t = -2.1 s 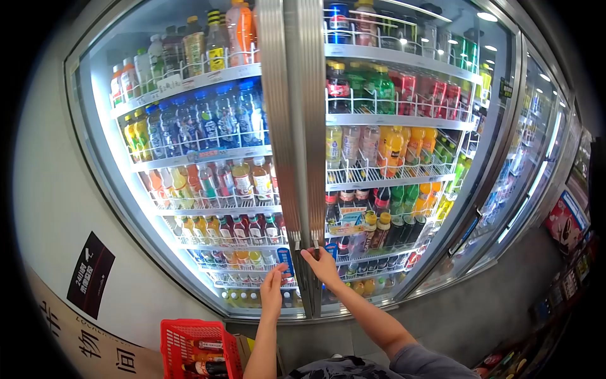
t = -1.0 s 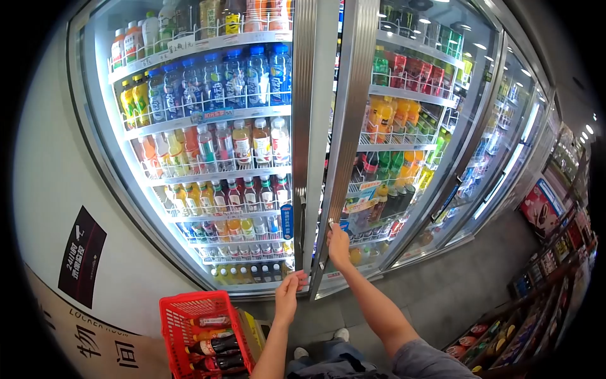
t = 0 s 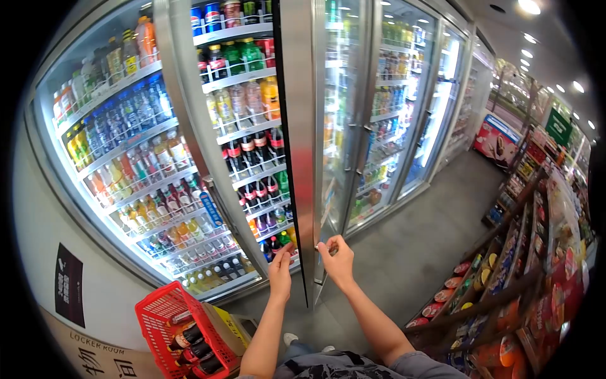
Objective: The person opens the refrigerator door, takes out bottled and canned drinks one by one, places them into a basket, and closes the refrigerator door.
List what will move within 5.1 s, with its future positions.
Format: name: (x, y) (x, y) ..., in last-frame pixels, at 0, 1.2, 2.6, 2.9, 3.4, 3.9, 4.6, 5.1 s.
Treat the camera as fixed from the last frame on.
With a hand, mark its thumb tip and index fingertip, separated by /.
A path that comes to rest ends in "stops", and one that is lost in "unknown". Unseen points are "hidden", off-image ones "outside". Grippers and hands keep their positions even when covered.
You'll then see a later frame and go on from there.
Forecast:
glass refrigerator door with steel frame: (333, 147) (437, 144) stops
cola bottle with red label and yellow cap: (276, 144) (276, 144) (276, 144) (278, 142) (279, 142) (285, 143) (289, 166) (294, 182)
left hand: (288, 252)/(291, 244) (321, 216)/(349, 216) (262, 133)/(268, 136) (264, 129)/(267, 135) (269, 134)/(274, 135) (277, 142)/(277, 136) (280, 165)/(279, 159) (287, 186)/(286, 180)
right hand: (324, 242)/(328, 249) (362, 210)/(360, 203) (286, 136)/(284, 135) (284, 129)/(283, 130) (282, 136)/(285, 133) (282, 134)/(293, 127) (286, 170)/(293, 160) (295, 188)/(301, 174)

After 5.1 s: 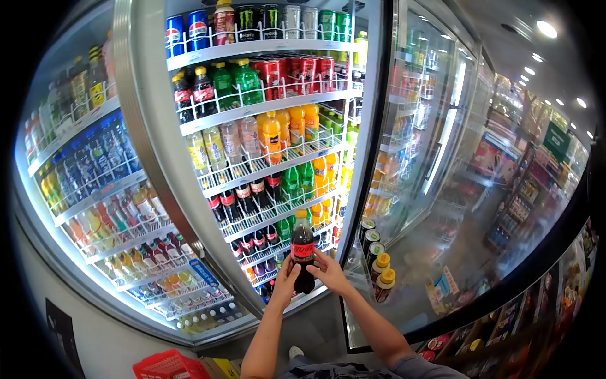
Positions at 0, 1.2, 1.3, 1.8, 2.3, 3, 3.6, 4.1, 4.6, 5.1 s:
cola bottle with red label and yellow cap: (303, 251) (167, 331) (157, 336) (142, 372) outside outside outside outside outside outside
left hand: (298, 265)/(295, 252) (172, 346)/(167, 336) (163, 350)/(158, 340) outside/(149, 376) outside outside outside outside outside/(155, 378) (169, 328)/(169, 322)
right hand: (308, 267)/(313, 246) (177, 344)/(170, 321) (167, 348)/(160, 326) (152, 378)/(140, 364) outside outside/(171, 377) outside/(178, 378) outside (164, 375)/(161, 372) (178, 317)/(173, 314)

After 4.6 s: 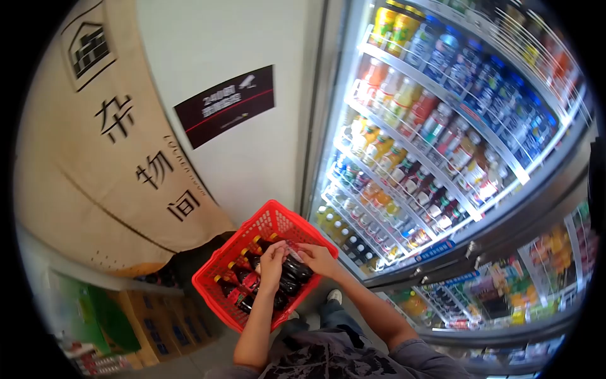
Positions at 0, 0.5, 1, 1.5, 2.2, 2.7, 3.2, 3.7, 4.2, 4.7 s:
glass refrigerator door with steel frame: (492, 289) (492, 289) (492, 289) (548, 279) (541, 279) (534, 297) (515, 337) hidden hidden hidden
left hand: (281, 248)/(285, 242) (387, 260)/(391, 255) (453, 281)/(454, 272) (458, 269)/(460, 262) (441, 277)/(446, 274) (449, 310)/(453, 303) (434, 370)/(429, 374) outside outside (506, 307)/(503, 314)
right hand: (299, 253)/(298, 246) (407, 267)/(403, 256) (475, 298)/(474, 289) (479, 265)/(462, 266) (478, 265)/(466, 271) (460, 321)/(445, 332) outside outside outside (500, 332)/(502, 327)

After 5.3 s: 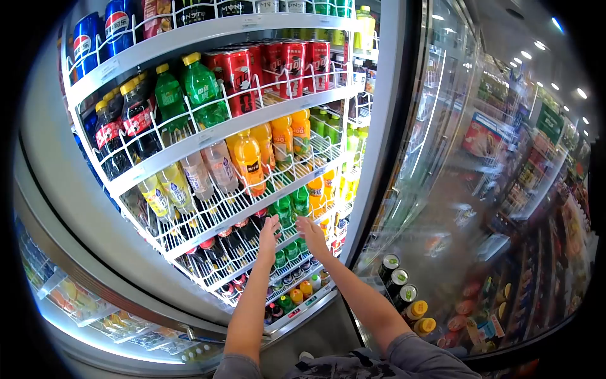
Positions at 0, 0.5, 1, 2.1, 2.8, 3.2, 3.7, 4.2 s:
green Sprite bottle with yellow cap: (283, 210) (282, 212) (287, 215) (303, 256) (312, 323) (235, 377) outside outside
left hand: (268, 218)/(276, 216) (268, 201)/(271, 203) (274, 217)/(276, 211) (300, 267)/(289, 245) (313, 351)/(298, 331) outside outside outside
right hand: (305, 222)/(298, 219) (288, 194)/(288, 191) (295, 218)/(293, 206) (302, 286)/(319, 250) (322, 354)/(326, 318) outside/(240, 372) outside outside

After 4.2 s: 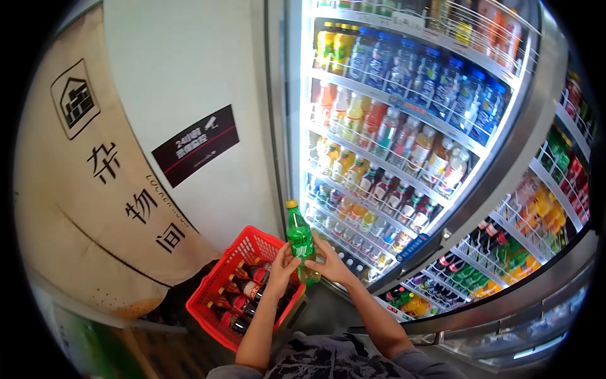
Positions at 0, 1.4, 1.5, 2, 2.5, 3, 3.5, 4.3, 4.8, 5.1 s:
glass refrigerator door with steel frame: (511, 317) (511, 317) (511, 317) (511, 317) (511, 317) (511, 317) (511, 317) (545, 243) (546, 247) (546, 255)
green Sprite bottle with yellow cap: (301, 244) (271, 264) (271, 264) (271, 264) (277, 267) stops
left hand: (300, 259)/(291, 242) (277, 274)/(273, 274) (278, 273)/(277, 272) (278, 279)/(279, 273) (276, 257)/(279, 252) (365, 257)/(370, 252) (427, 264)/(429, 259) (426, 251)/(430, 252) (406, 260)/(413, 262) (413, 267)/(419, 269)
right hand: (307, 261)/(312, 233) (279, 271)/(279, 259) (280, 274)/(280, 267) (281, 273)/(282, 269) (287, 264)/(285, 254) (389, 259)/(388, 251) (457, 275)/(457, 270) (458, 247)/(447, 262) (457, 249)/(448, 261) (452, 269)/(443, 279)

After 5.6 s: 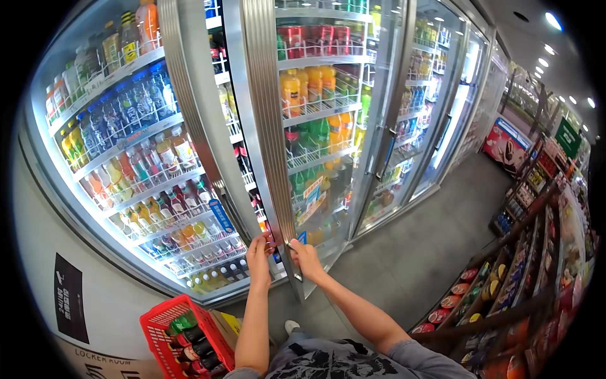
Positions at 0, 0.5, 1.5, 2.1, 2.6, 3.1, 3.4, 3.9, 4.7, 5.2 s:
glass refrigerator door with steel frame: (327, 137) (376, 172) (464, 155) stops
green Sprite bottle with yellow cap: (321, 135) (321, 135) (321, 135) (321, 135) (321, 135) (323, 133) (324, 134) (325, 138) (326, 171) (314, 201)
left hand: (262, 238)/(268, 235) (342, 277)/(349, 276) (351, 218)/(358, 214) (311, 158)/(316, 156) (313, 127)/(316, 127) (312, 125)/(315, 130) (317, 129)/(319, 127) (323, 140)/(319, 127) (316, 169)/(318, 165) (307, 213)/(306, 206)
right hand: (295, 240)/(298, 261) (383, 278)/(394, 275) (378, 210)/(374, 204) (335, 157)/(331, 157) (337, 132)/(331, 133) (331, 124)/(330, 126) (333, 132)/(331, 130) (339, 132)/(337, 130) (322, 181)/(338, 162) (321, 215)/(328, 191)

